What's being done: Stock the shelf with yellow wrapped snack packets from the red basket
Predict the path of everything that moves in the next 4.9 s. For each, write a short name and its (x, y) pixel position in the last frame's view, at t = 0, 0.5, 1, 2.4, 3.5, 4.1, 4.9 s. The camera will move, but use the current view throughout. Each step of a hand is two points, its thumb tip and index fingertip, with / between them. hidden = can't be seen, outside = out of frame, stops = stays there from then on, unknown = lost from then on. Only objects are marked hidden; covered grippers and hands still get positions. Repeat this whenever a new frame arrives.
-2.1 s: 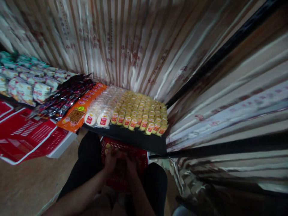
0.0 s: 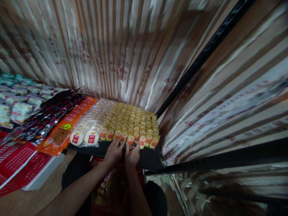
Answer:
yellow wrapped snack packet: hidden hidden hidden hidden (111, 184) (122, 180) (126, 172)
left hand: (121, 147)/(125, 140) (120, 148)/(125, 141) (120, 148)/(125, 140) (104, 196)/(103, 191) (112, 183)/(112, 182) (118, 185)/(119, 185) (124, 184)/(124, 177)

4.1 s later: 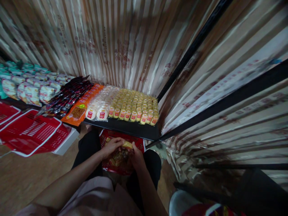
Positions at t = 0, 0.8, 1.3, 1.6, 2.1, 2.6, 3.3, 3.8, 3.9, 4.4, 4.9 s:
yellow wrapped snack packet: (127, 145) (131, 139) (138, 127) (140, 120) stops
yellow wrapped snack packet: hidden hidden hidden hidden hidden hidden hidden hidden hidden (116, 153) (124, 143)
left hand: (125, 142)/(125, 143) (129, 141)/(130, 139) (135, 129)/(136, 127) (137, 122)/(137, 121) (137, 121)/(137, 121) (137, 123)/(139, 121) (137, 128)/(141, 124) (113, 156)/(112, 155) unknown
right hand: (132, 141)/(130, 147) (137, 138)/(137, 138) (139, 129)/(141, 125) (141, 123)/(144, 119) (141, 125)/(141, 121) (145, 126)/(145, 120) (145, 128)/(143, 122) unknown

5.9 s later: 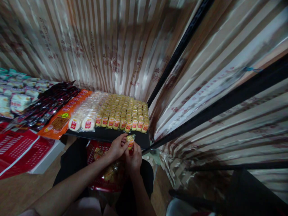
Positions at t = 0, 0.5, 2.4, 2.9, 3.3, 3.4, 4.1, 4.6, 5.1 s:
yellow wrapped snack packet: (130, 143) (137, 131) (134, 129) stops
yellow wrapped snack packet: hidden hidden hidden hidden hidden hidden (119, 150) (126, 149) (138, 140)
left hand: (128, 143)/(128, 135) (133, 141)/(136, 133) (111, 170)/(111, 169) (113, 171)/(114, 168) (114, 174)/(116, 169) (112, 174)/(115, 169) (120, 150)/(118, 151) (124, 148)/(123, 147) (129, 146)/(132, 139)
right hand: (128, 147)/(132, 141) (135, 135)/(140, 130) unknown

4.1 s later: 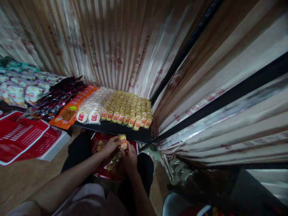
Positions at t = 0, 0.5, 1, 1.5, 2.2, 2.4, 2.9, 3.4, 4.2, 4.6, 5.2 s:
yellow wrapped snack packet: (123, 142) (130, 141) (141, 134) (145, 126) (143, 124) stops
left hand: (124, 142)/(122, 142) (128, 140)/(128, 140) (133, 139)/(135, 133) (133, 134)/(138, 129) (132, 134)/(137, 129) (131, 135)/(137, 129) (132, 134)/(137, 128) (132, 134)/(137, 129) (126, 129)/(130, 118) (127, 130)/(130, 119) (129, 129)/(131, 120)
right hand: (122, 148)/(125, 141) (133, 146)/(138, 138) (144, 135)/(147, 132) (148, 127)/(150, 124) (146, 125)/(148, 124) (144, 126)/(146, 124) (144, 126)/(144, 124) (144, 127)/(143, 123) (144, 127)/(144, 124) (142, 125)/(143, 124) (141, 125)/(142, 125)

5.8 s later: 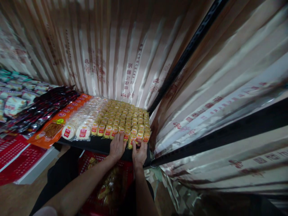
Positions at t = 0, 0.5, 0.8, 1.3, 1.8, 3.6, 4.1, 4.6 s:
left hand: (125, 141)/(125, 134) (125, 142)/(127, 136) (124, 142)/(128, 136) (129, 147)/(130, 141) (130, 143)/(130, 143) unknown
right hand: (134, 142)/(137, 141) (134, 141)/(137, 142) (134, 141)/(136, 141) (139, 146)/(139, 141) (139, 147)/(140, 140) (101, 165)/(98, 166) unknown

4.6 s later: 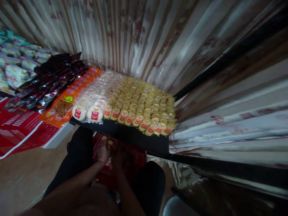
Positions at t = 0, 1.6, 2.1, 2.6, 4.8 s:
yellow wrapped snack packet: (110, 143) (173, 137) (171, 132) (171, 138) (163, 147)
left hand: (108, 145)/(109, 142) (175, 138)/(178, 137) unknown

